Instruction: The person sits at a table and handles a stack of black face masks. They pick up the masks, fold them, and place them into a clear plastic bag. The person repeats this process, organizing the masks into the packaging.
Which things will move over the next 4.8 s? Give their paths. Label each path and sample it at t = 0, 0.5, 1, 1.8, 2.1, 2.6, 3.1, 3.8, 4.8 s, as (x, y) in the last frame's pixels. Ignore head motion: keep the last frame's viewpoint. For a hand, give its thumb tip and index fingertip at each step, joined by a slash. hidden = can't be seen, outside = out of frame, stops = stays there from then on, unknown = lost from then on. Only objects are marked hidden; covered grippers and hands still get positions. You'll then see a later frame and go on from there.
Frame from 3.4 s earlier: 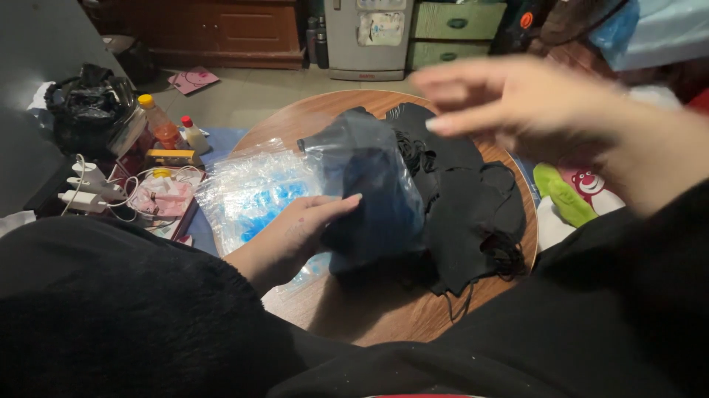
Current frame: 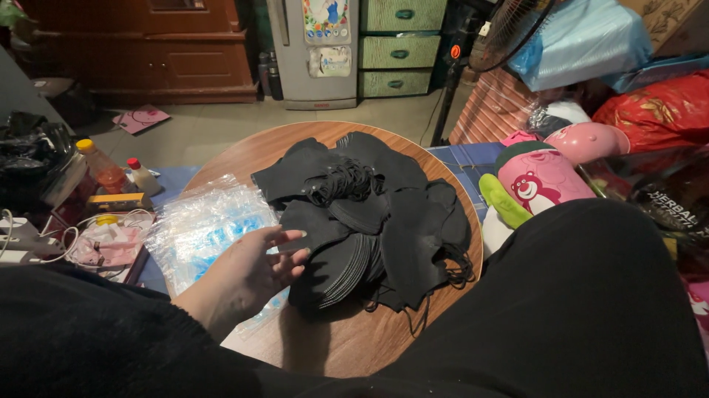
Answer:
bunch of black face masks: (412, 245) (412, 245) (412, 245) (411, 267) (411, 264) (410, 254) (405, 248) (335, 255) (302, 236)
left hand: (278, 230)/(299, 238) (285, 233)/(303, 239) (284, 239)/(302, 243) (293, 236)/(308, 246) (294, 235)/(308, 246) (299, 232)/(315, 245) (311, 228)/(324, 244) (348, 238)/(351, 262) (308, 210)/(323, 236)

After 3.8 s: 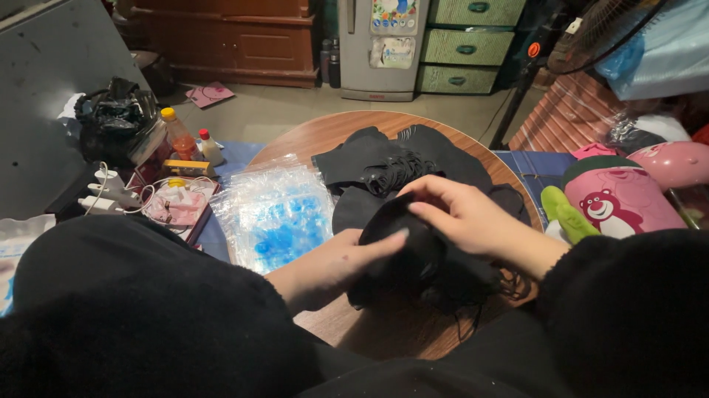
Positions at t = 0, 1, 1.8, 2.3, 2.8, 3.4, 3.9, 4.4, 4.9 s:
bunch of black face masks: (401, 243) (371, 219) (366, 218) (374, 218) (394, 235) (396, 237) (393, 239) (370, 218) (371, 219)
black face mask: hidden (461, 262) (461, 250) (408, 225) hidden hidden hidden hidden hidden
left hand: (410, 229)/(403, 254) (371, 195)/(378, 224) (362, 194)/(372, 221) (395, 195)/(399, 232) (404, 216)/(403, 247) (405, 218)/(407, 251) (399, 210)/(401, 245) (365, 190)/(370, 219) (368, 194)/(374, 225)
right hand: (413, 204)/(399, 191) (446, 258)/(455, 224) (448, 226)/(462, 215) (411, 187)/(412, 171) (402, 199)/(401, 184) (399, 206)/(401, 195) (403, 227)/(408, 217) (451, 270)/(458, 231) (450, 271)/(458, 234)

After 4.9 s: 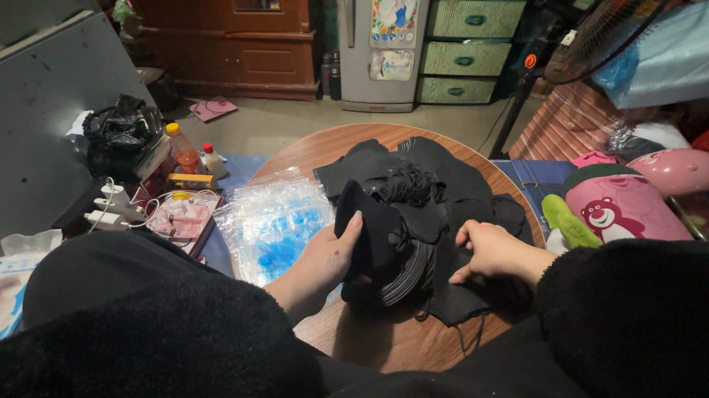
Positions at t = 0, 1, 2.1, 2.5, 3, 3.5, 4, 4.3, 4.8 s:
bunch of black face masks: (371, 232) (362, 228) (392, 246) (393, 253) (391, 254) (362, 230) (365, 231) stops
black face mask: (463, 276) (450, 225) hidden hidden hidden hidden hidden hidden hidden
left hand: (369, 207)/(375, 237) (358, 200)/(367, 230) (402, 216)/(411, 251) (407, 236)/(403, 262) (404, 220)/(404, 256) (363, 195)/(373, 223) (367, 195)/(373, 226) (374, 195)/(374, 227) (375, 193)/(373, 228)
right hand: (452, 281)/(459, 244) (463, 206)/(465, 196) (397, 213)/(394, 185) (382, 233)/(372, 208) (395, 230)/(382, 188) (449, 252)/(456, 227) (458, 275)/(463, 245) (452, 273)/(459, 245) (450, 292)/(464, 262)

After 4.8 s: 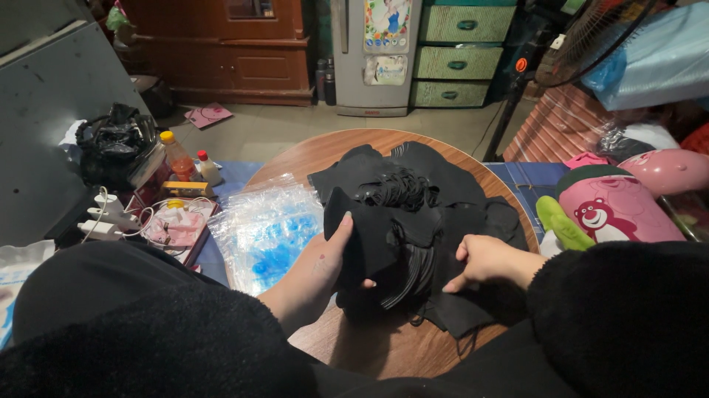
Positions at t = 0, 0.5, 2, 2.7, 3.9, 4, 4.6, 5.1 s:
bunch of black face masks: (363, 237) (358, 235) (383, 250) (382, 253) (352, 228) (354, 230) (353, 232) (350, 237)
black face mask: (468, 293) (459, 228) hidden hidden hidden hidden hidden hidden
black face mask: hidden hidden hidden hidden (467, 280) (467, 279) (478, 259) (415, 220)
left hand: (369, 198)/(368, 232) (356, 201)/(363, 232) (393, 227)/(396, 258) (368, 250)/(370, 239) (344, 198)/(351, 232) (348, 197)/(353, 231) (351, 198)/(352, 232) (361, 206)/(367, 241)
right hand: (447, 294)/(461, 264) (457, 189)/(465, 183) (389, 219)/(392, 198) (378, 244)/(375, 196) (454, 266)/(463, 233) (451, 273)/(460, 238) (455, 228)/(470, 218) (435, 190)/(439, 187)

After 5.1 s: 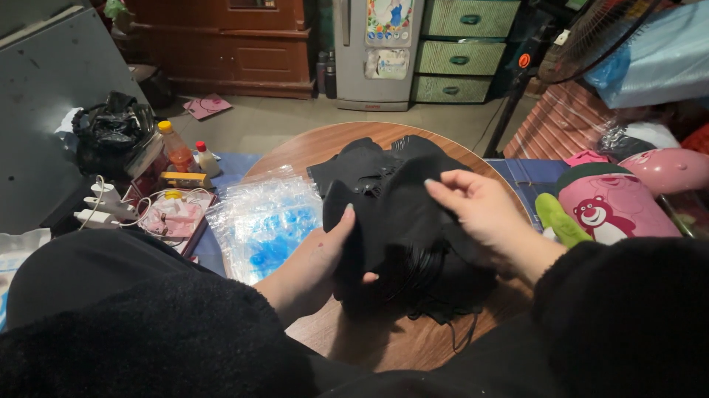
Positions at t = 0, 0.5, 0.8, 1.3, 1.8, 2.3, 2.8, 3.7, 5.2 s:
bunch of black face masks: (349, 232) (354, 222) (382, 240) (382, 241) (382, 245) (381, 245) (380, 244) (368, 220) (368, 222)
black face mask: (415, 216) (398, 231) hidden hidden hidden hidden hidden hidden hidden
left hand: (362, 200)/(367, 236) (389, 193)/(390, 230) (405, 205)/(398, 241) (406, 210)/(398, 243) (396, 218)/(396, 243) (377, 232)/(377, 240) (372, 232)/(373, 241) (366, 179)/(367, 227) (364, 180)/(367, 223)
right hand: (435, 186)/(439, 183) (396, 210)/(404, 187) (391, 213)/(392, 193) (391, 214)/(388, 197) (383, 216)/(382, 185) (372, 234)/(361, 204) (374, 229)/(362, 204) (455, 236)/(446, 196) (481, 273)/(488, 234)

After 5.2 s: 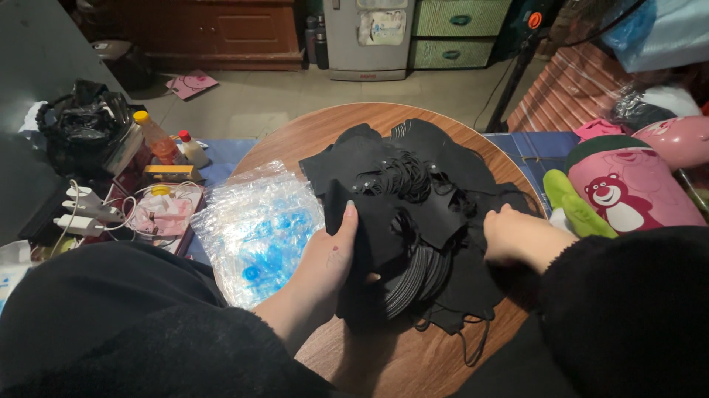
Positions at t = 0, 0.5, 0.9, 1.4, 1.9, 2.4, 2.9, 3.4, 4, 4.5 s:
bunch of black face masks: (369, 230) (349, 209) (378, 230) (354, 218) (348, 218) (382, 230) (384, 226) stops
black face mask: (493, 238) (495, 241) (433, 236) (412, 205) (411, 188) hidden hidden hidden hidden hidden
left hand: (362, 186)/(367, 227) (331, 185)/(356, 204) (400, 230)/(395, 239) (372, 194)/(384, 226) (362, 182)/(383, 215) (398, 194)/(404, 223) (394, 219)/(394, 241) (386, 240)/(384, 234) (380, 240)/(380, 230) (380, 240)/(380, 231)
right hand: (488, 262)/(495, 220) (481, 234)/(479, 221) (424, 219)/(421, 211) (420, 196)/(423, 174) (441, 156)/(445, 139) (399, 196)/(389, 180) (382, 208)/(384, 171) (370, 221)/(378, 175) stops

